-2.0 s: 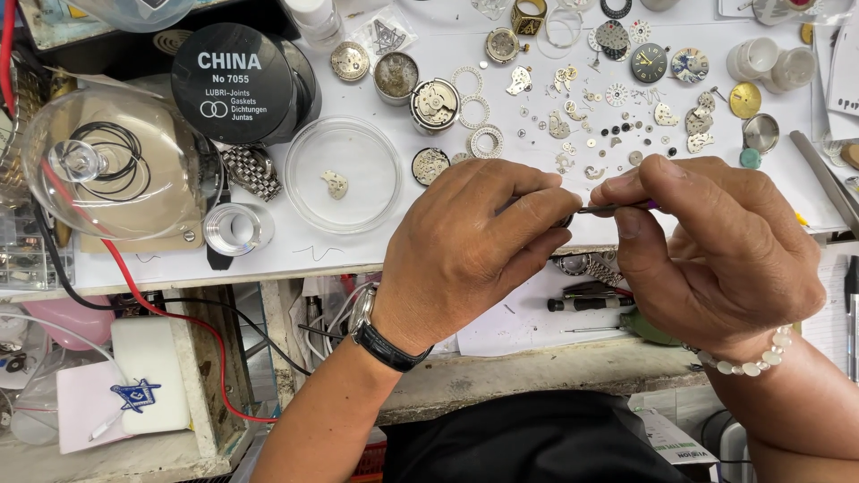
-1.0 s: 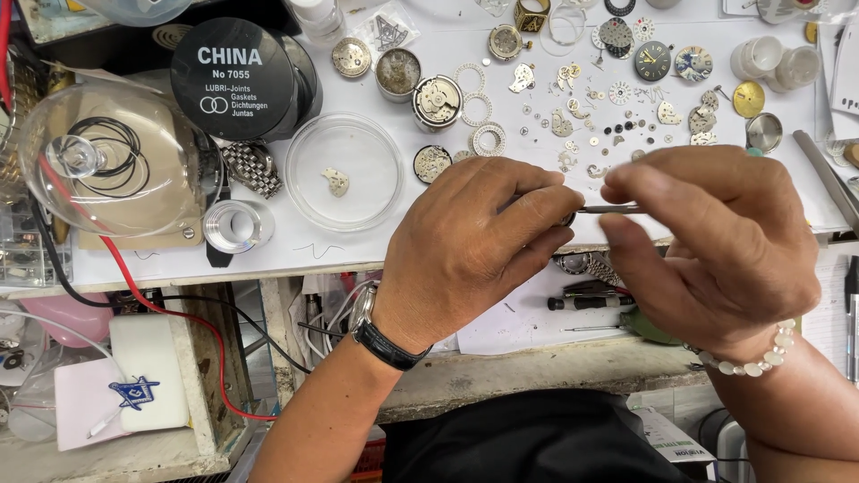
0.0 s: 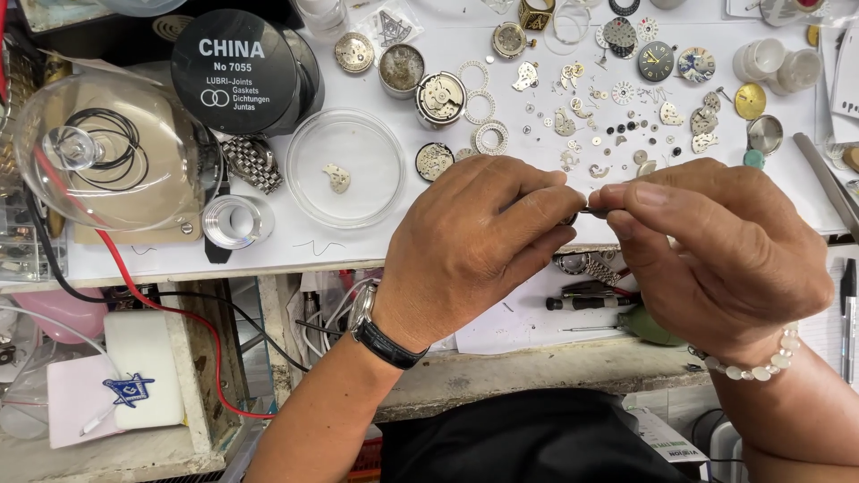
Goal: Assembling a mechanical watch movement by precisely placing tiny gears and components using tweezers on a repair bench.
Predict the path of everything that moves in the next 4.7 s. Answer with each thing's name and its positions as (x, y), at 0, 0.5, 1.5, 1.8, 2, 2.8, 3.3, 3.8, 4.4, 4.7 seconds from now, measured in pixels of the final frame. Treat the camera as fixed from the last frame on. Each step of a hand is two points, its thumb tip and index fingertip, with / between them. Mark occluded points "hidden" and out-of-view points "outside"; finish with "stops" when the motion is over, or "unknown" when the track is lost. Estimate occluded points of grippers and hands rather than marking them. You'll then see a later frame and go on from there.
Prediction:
small screwdriver with purple band: (599, 211) (595, 210) (812, 220) (787, 199) (679, 210) (622, 202) (619, 199) (615, 203) (584, 197) (630, 193)
watch movement in round metal holder: (570, 217) (570, 217) (567, 206) (567, 206) (567, 206) (555, 208) stops
left hand: (571, 213)/(570, 201) (571, 214)/(570, 204) (596, 244)/(576, 131) (584, 233)/(573, 120) (586, 226)/(567, 119) (584, 234)/(559, 122) stops
right hand: (618, 207)/(639, 196) (616, 206)/(640, 196) (809, 203)/(798, 199) (804, 191)/(775, 189) (673, 201)/(680, 184) (605, 196)/(660, 164) (604, 190)/(659, 168) (601, 191)/(656, 178) (591, 196)/(623, 185) (584, 196)/(619, 187)

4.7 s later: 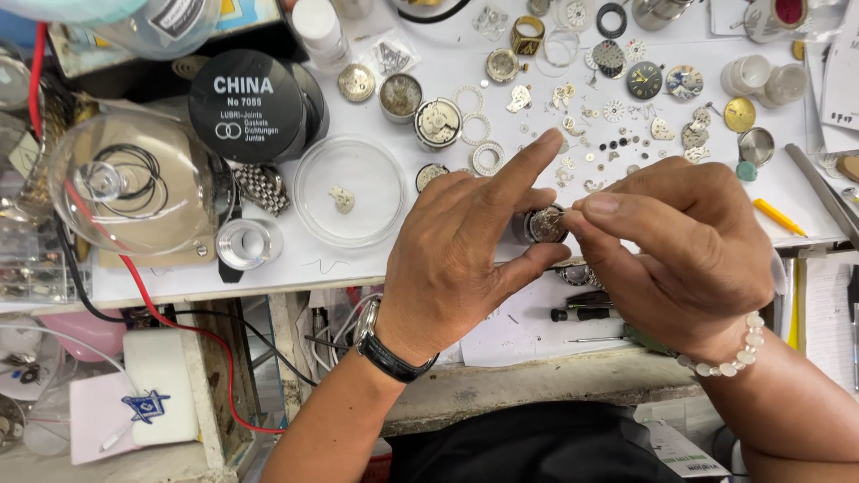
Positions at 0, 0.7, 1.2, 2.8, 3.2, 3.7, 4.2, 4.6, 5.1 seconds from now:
small screwdriver with purple band: (618, 208) (728, 194) (813, 184) (814, 198) stops
steel tweezers: (823, 190) (823, 190) (823, 190) (806, 266) (758, 270) (705, 247) (696, 244) (682, 245) (676, 241)
left hand: (575, 247)/(545, 150) (581, 243)/(564, 192) (584, 248)/(567, 194) (583, 249)/(578, 172) (572, 244)/(567, 160) (568, 238)/(568, 154) (568, 236)/(586, 149) stops
right hand: (572, 212)/(602, 205) (579, 224)/(599, 205) (759, 190)/outside (776, 282)/(821, 254) (763, 276)/(782, 226) (706, 256)/(718, 218) (685, 235)/(714, 218) (670, 232)/(698, 214) (665, 229)/(688, 213)

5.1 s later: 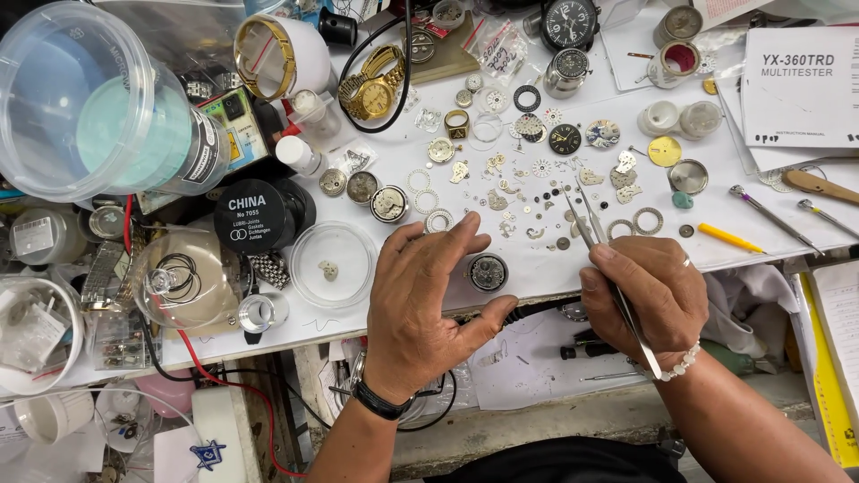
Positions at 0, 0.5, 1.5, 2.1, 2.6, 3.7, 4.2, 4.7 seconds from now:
steel tweezers: (613, 279) (640, 300) (634, 277) (638, 289) (634, 288) (631, 278) hidden hidden
left hand: (511, 290)/(469, 223) (512, 367)/(459, 240) (520, 295)/(460, 226) (535, 306)/(477, 222) (525, 298)/(474, 220) (508, 295)/(474, 250) (518, 297)/(479, 252) (524, 293)/(486, 251)
right hand: (593, 270)/(603, 256) (618, 306)/(623, 274) (613, 283)/(627, 273) (615, 285)/(622, 272) (610, 285)/(618, 271) (611, 282)/(621, 264) (628, 280)/(629, 260) unknown

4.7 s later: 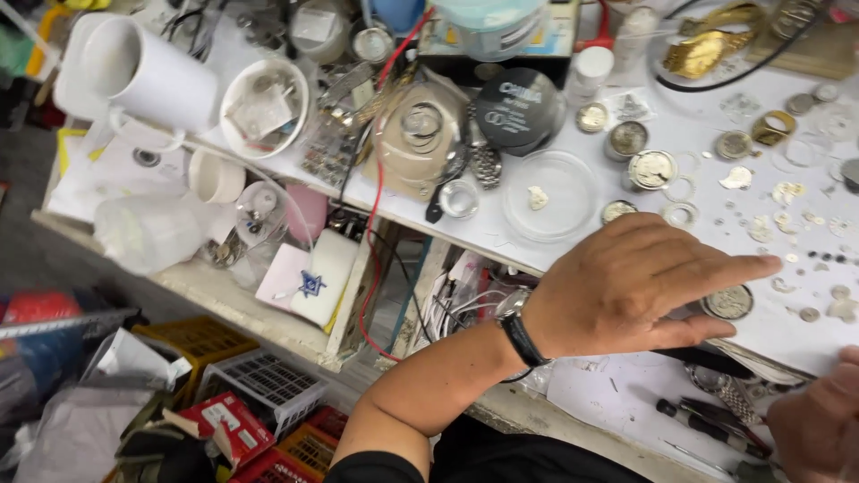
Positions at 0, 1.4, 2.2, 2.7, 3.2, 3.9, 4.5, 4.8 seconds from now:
steel tweezers: hidden outside outside outside outside (832, 292) (828, 279) (835, 282)
left hand: (734, 326)/(759, 264) (626, 196)/(734, 81) (632, 202)/(729, 87) (636, 168)/(757, 84) (732, 257)/(759, 207) (668, 271)/(687, 252) (672, 276)/(690, 257) (676, 277)/(692, 260)

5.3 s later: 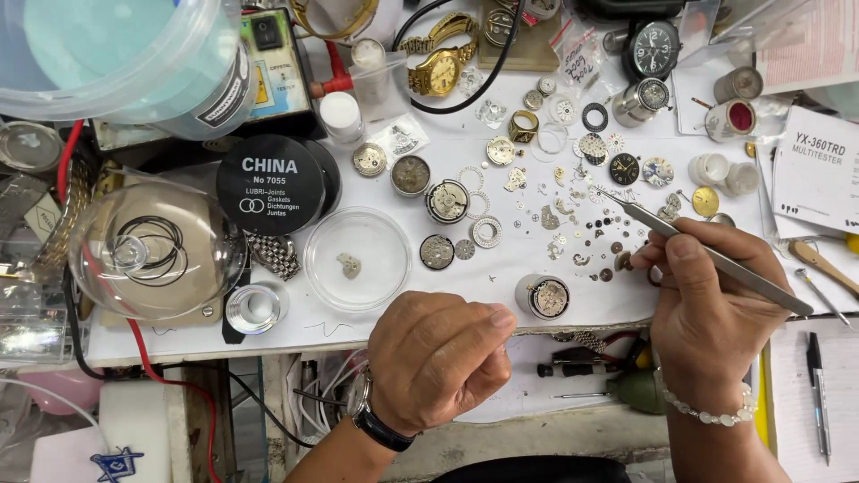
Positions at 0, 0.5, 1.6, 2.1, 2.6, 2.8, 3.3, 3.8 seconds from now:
steel tweezers: (707, 254) (630, 266) hidden hidden (693, 427) (590, 389) (577, 363) (587, 331)
left hand: (492, 328)/(501, 321) (491, 320)/(505, 315) (499, 342)/(515, 327) (500, 346)/(492, 315) (475, 399)/(492, 393) (466, 412)/(469, 404) (458, 372)/(468, 382) (456, 340)/(467, 346)
right hand: (680, 236)/(681, 230) (608, 245)/(612, 242) unknown

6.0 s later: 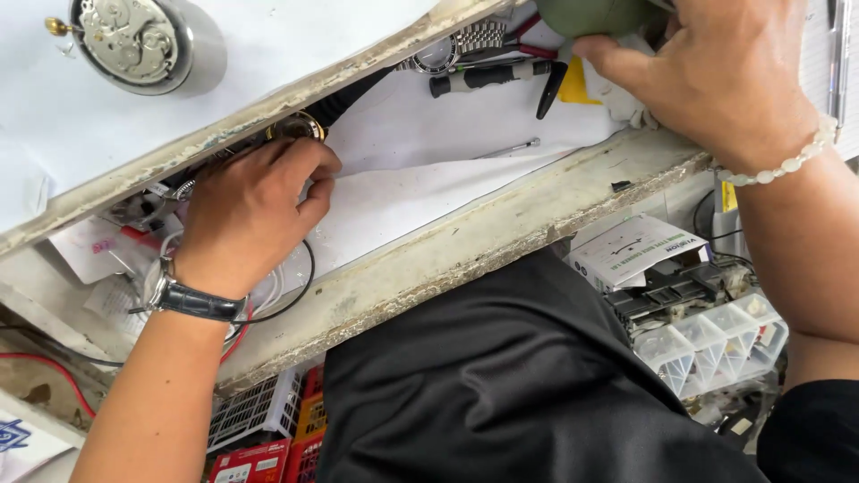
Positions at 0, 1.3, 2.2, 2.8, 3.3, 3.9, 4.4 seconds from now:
steel tweezers: hidden (586, 73) (497, 181) outside hidden hidden outside
watch movement on tall steel holder: hidden hidden hidden hidden hidden outside (314, 10)
green rubber air blower: (597, 13) (568, 144) stops
left hand: (314, 176)/(321, 172) (343, 253)/(294, 267) (335, 277)/(291, 264) (319, 355)/(351, 340) (392, 290)/(318, 248) (353, 301)/(295, 260) (375, 272)/(323, 240)
right hand: (589, 45)/(668, 7) (603, 93)/(570, 74) (424, 247)/(438, 233) unknown

